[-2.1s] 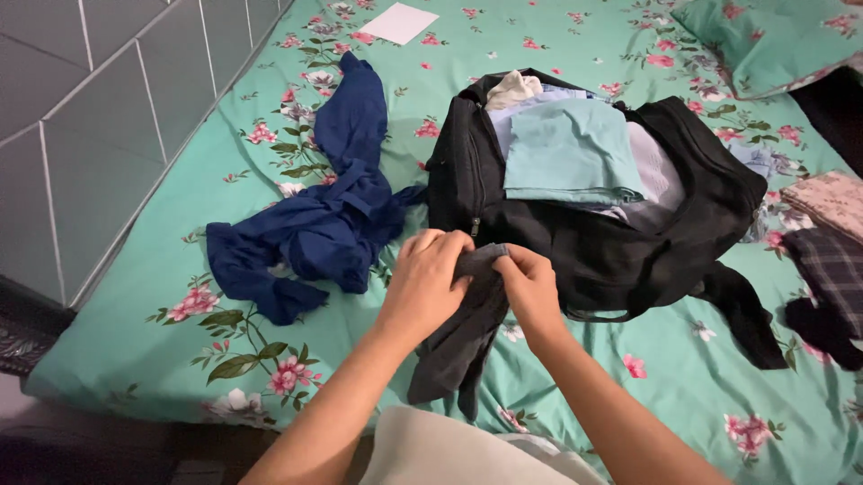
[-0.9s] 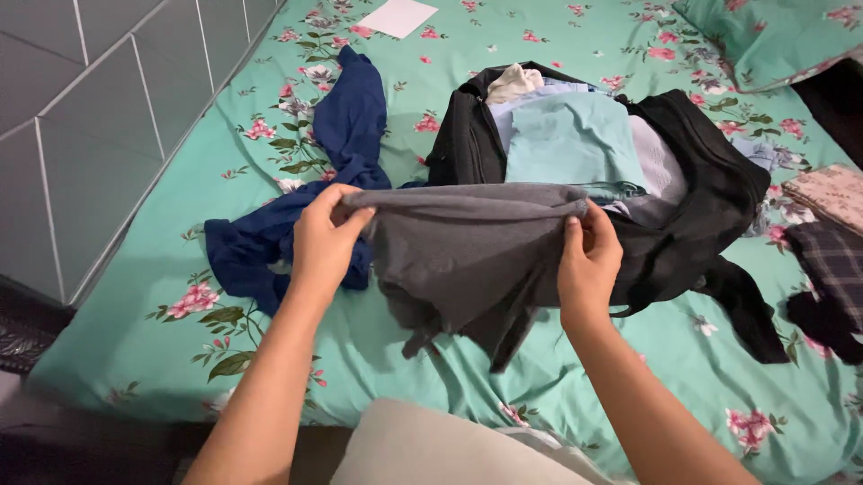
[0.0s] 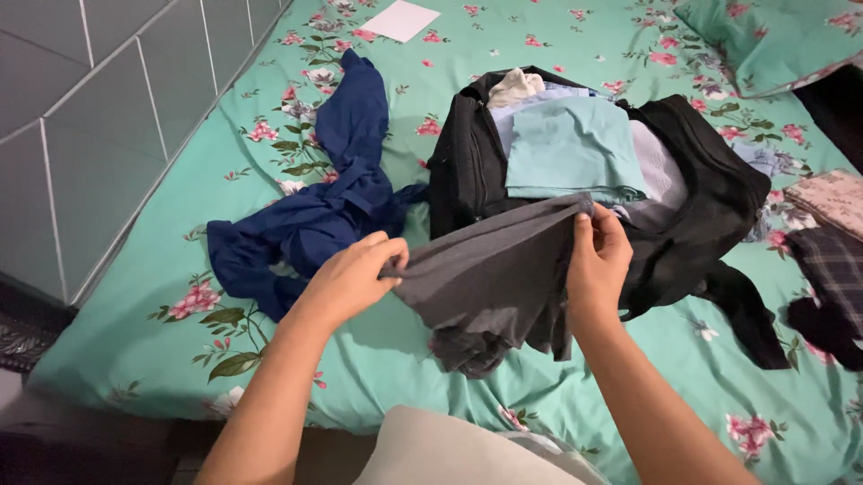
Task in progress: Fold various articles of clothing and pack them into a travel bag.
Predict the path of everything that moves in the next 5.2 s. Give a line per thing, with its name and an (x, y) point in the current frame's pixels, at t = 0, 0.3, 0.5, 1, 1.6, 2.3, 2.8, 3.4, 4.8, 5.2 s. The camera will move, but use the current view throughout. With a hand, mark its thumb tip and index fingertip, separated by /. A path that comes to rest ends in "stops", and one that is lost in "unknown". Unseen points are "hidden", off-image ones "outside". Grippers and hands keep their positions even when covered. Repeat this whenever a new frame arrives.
gray garment: (492, 276) (502, 277) (495, 278) (475, 254) (453, 269) (473, 323) (470, 276) (470, 268) (474, 252) (453, 224)
left hand: (391, 280)/(401, 263) (398, 282)/(405, 268) (388, 269)/(382, 250) (374, 210)/(361, 202) (354, 211)/(344, 196) (373, 265)/(377, 276) (385, 237)/(382, 238) (390, 246)/(389, 198) (449, 200)/(431, 199) (523, 269)/(516, 247)
right hand: (583, 214)/(581, 206) (594, 216)/(591, 209) (601, 218)/(602, 207) (592, 210)/(596, 202) (544, 264)/(529, 264) (538, 264)/(526, 276) (551, 251)/(541, 248) (562, 253)/(550, 229) (524, 216)/(519, 233) (524, 215)/(507, 227)

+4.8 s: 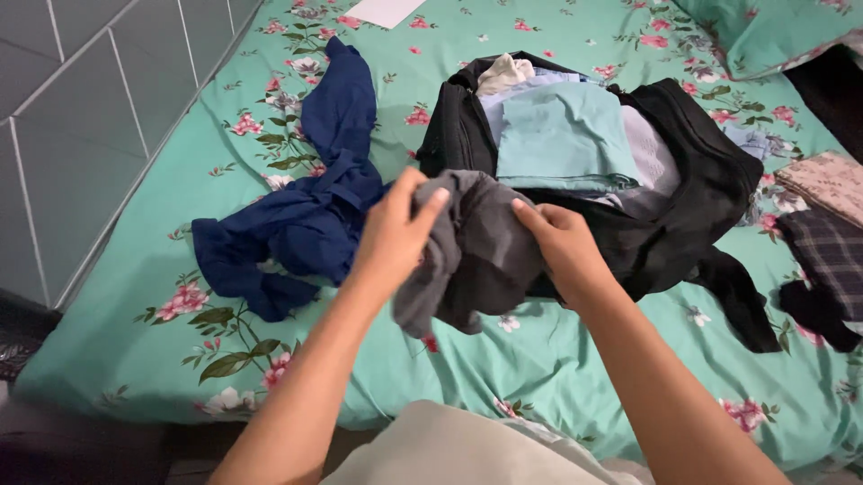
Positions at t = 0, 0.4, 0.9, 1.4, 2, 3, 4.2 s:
gray garment: (469, 245) (447, 217) (468, 237) (467, 242) (543, 225) (626, 142) (636, 113)
left hand: (443, 193)/(424, 192) (518, 262)/(511, 240) (412, 233)/(446, 241) (402, 215)/(446, 222) (511, 201)/(524, 208) (612, 139)/(602, 124) (622, 145)/(617, 110)
right hand: (519, 207)/(515, 224) (519, 206)/(502, 219) (509, 211)/(479, 215) (528, 223)/(493, 231) (583, 219)/(575, 207) (633, 170)/(645, 158) (618, 149)/(627, 118)

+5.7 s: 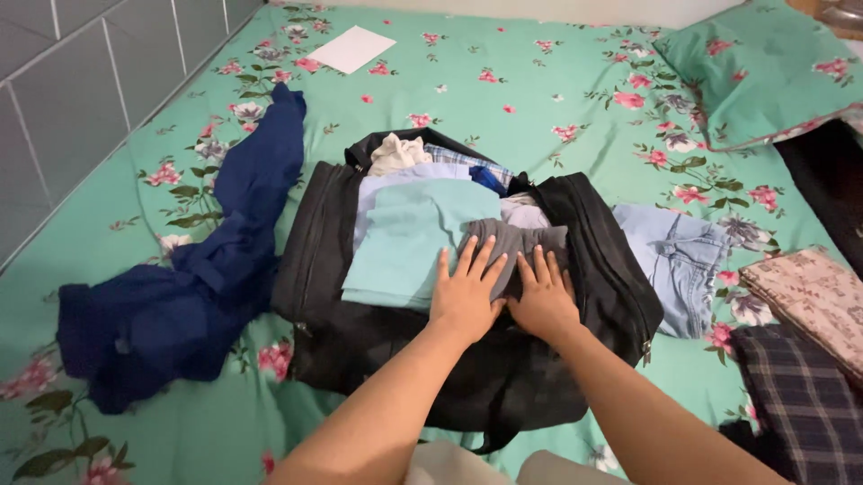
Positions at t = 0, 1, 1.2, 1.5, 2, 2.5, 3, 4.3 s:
black duffel bag: (472, 337) (470, 321) (467, 313) (449, 322) (460, 321) (453, 316) (448, 319) (464, 293)
left hand: (500, 303)/(502, 254) (430, 329)/(407, 317) (385, 325)/(378, 306) (380, 316)/(363, 309) (384, 299)/(367, 303) (399, 269)/(386, 278) (439, 209)/(437, 178) (389, 154)/(351, 147)
right hand: (509, 299)/(523, 252) (467, 304)/(485, 320) (404, 339)/(429, 329) (419, 314)/(446, 334) (422, 298)/(420, 256) (408, 243)/(447, 191) (437, 220)/(448, 184) (494, 178)/(511, 167)

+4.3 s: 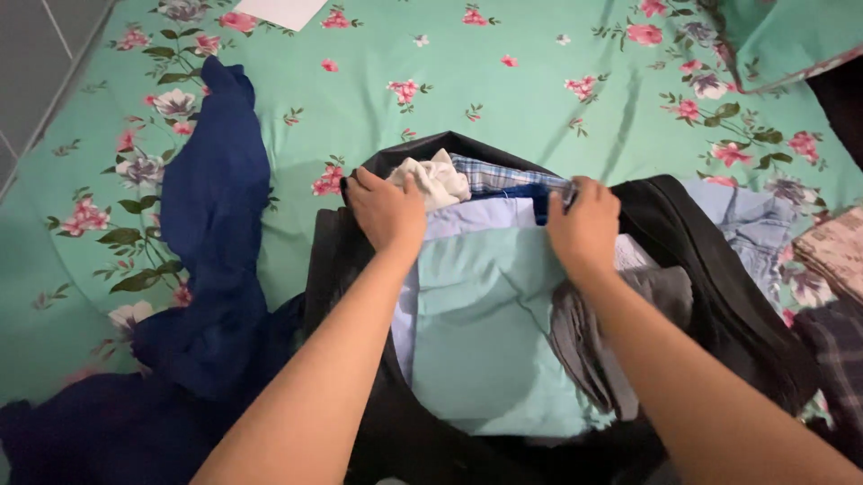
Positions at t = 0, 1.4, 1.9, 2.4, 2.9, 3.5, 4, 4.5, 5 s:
black duffel bag: (539, 364) (537, 342) (549, 347) (554, 342) (545, 347) (548, 337) stops
navy blue garment: (202, 350) (202, 350) (202, 350) (202, 350) (202, 350) (202, 350) (202, 350) (180, 349) (145, 405)
left hand: (407, 174)/(355, 169) (379, 178)/(377, 166) (391, 163)/(386, 167) (350, 170)/(362, 166) (319, 228)/(319, 210) (237, 373)/(251, 368) (242, 438)/(239, 422) (250, 364)/(243, 339) (264, 429)/(271, 411)
right hand: (553, 197)/(574, 179) (587, 182)/(585, 188) (598, 175)/(586, 192) (616, 196)/(610, 183) (655, 230)/(648, 223) (634, 277)/(669, 264) (329, 477)/(327, 456) outside (290, 445)/(299, 435)

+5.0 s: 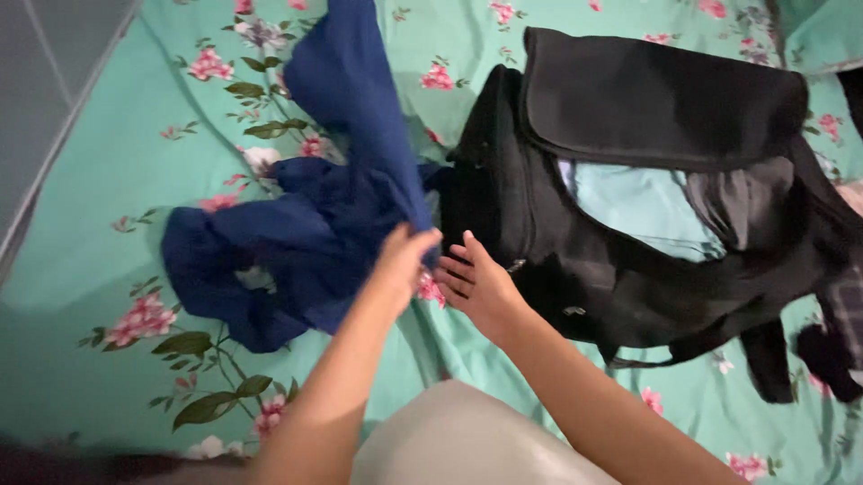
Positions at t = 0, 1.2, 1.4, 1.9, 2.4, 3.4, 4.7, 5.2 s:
navy blue garment: (330, 202) (284, 209) (281, 205) (291, 212) (331, 238) (321, 220) (436, 344) (456, 385)
left hand: (434, 233)/(431, 226) (322, 260)/(301, 257) (277, 284)/(263, 312) (297, 275)/(315, 269) (357, 321)/(355, 320) (394, 214)/(372, 206) (616, 414)/(605, 389) (566, 416)/(553, 392)
right hand: (467, 240)/(451, 249) (441, 247)/(428, 252) (444, 246)/(431, 252) (436, 259)/(426, 266) (433, 321)/(433, 300) (427, 244)/(417, 254) (657, 422)/(651, 388) outside

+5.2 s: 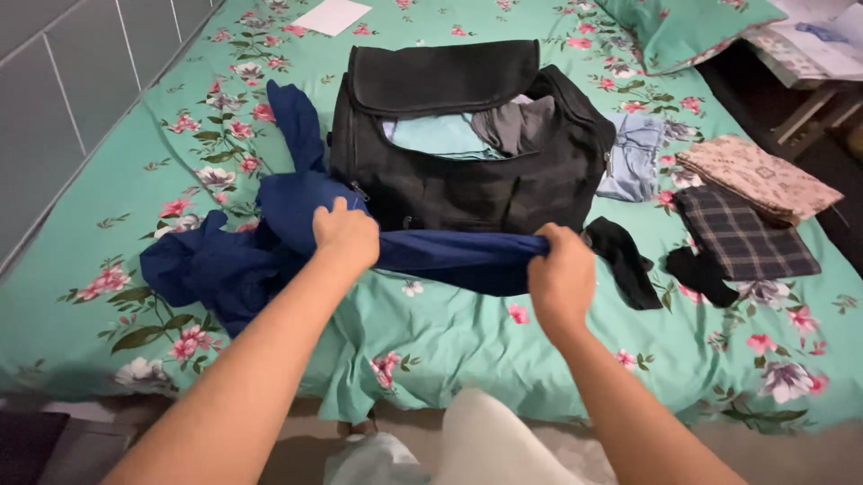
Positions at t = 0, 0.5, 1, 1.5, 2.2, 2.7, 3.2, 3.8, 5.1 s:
navy blue garment: (303, 242) (393, 270) (387, 280) (385, 282) (375, 290) (367, 299) (365, 301) (344, 279) (356, 280)
left hand: (369, 242)/(368, 236) (360, 241)/(342, 212) (339, 287)/(337, 256) (360, 306)/(338, 286) (303, 285)/(295, 270) (301, 320)/(292, 304) (293, 308)/(273, 311) (460, 286)/(438, 278) (512, 379)/(532, 364)
right hand: (542, 260)/(536, 241) (677, 287)/(677, 272) (679, 302)/(677, 287) (732, 321)/(732, 312) (654, 316)/(653, 303) (682, 327)/(682, 314) (621, 337)/(617, 339) (495, 285)/(486, 283) (543, 289)/(532, 265)

